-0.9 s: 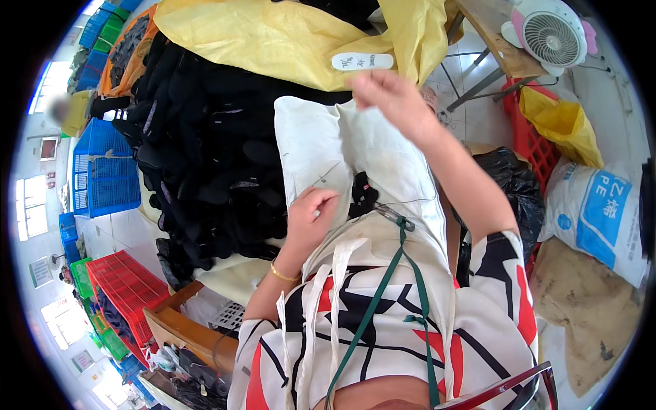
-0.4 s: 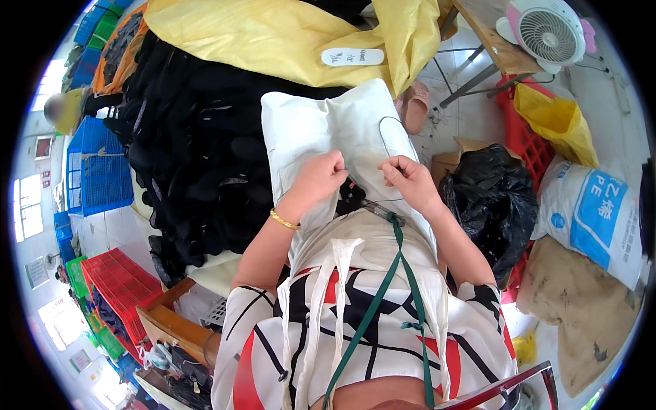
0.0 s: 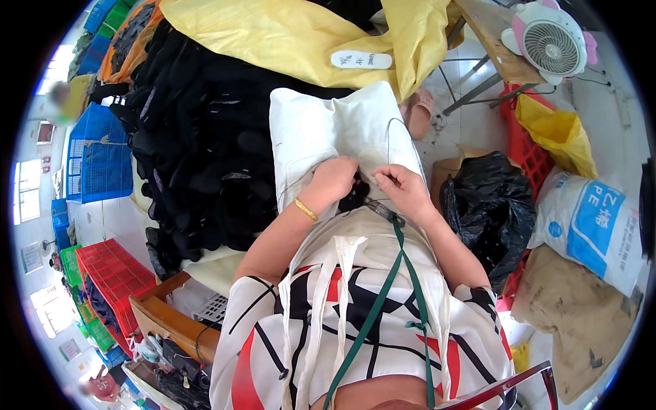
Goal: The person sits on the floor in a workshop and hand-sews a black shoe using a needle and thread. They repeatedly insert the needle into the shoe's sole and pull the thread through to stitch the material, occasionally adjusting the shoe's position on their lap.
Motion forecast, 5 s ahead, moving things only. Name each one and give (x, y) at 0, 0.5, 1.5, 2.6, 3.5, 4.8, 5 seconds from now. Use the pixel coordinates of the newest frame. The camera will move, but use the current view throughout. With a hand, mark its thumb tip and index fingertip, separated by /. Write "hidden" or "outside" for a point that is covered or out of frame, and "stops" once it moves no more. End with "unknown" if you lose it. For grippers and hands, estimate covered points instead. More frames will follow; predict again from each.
small black fabric piece with red tag: hidden (348, 185) (349, 206) (337, 197) (344, 199) (349, 219) (353, 222)
metal thread snips: (380, 209) (378, 208) (372, 204) (372, 192) (386, 189) hidden hidden
needle with black thread: (388, 138) (390, 142) (392, 150) (401, 163) stops
left hand: (351, 176)/(352, 168) (332, 182)/(330, 175) (342, 209)/(345, 200) (331, 194)/(332, 188) (339, 202)/(335, 194) (350, 221)/(347, 211) (351, 226)/(349, 216)
right hand: (378, 178)/(377, 173) (362, 196)/(363, 175) (361, 207)/(361, 196) (369, 196)/(370, 211) (387, 184)/(396, 186) (369, 221)/(362, 217) (368, 223)/(362, 219)

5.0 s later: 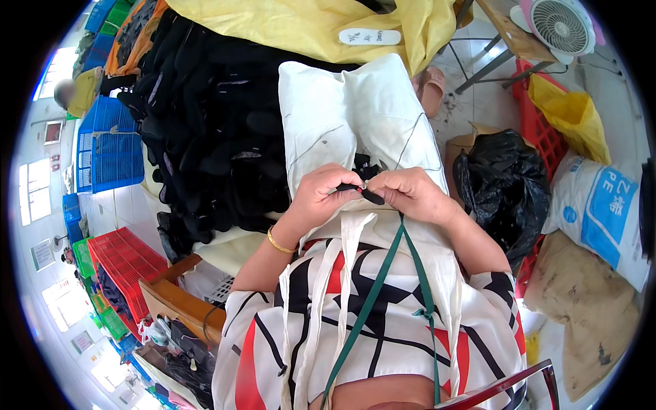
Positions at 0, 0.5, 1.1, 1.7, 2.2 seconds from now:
small black fabric piece with red tag: (362, 192) (366, 192) (369, 182) (360, 180) (358, 172)
left hand: (360, 196)/(357, 185) (366, 198)/(365, 183) (366, 191)/(362, 182) (371, 188)/(366, 177) (360, 181)/(356, 172)
right hand: (377, 192)/(371, 188) (376, 199)/(373, 198) (383, 186)/(373, 167) (374, 183)/(375, 178) (377, 172)/(380, 160)

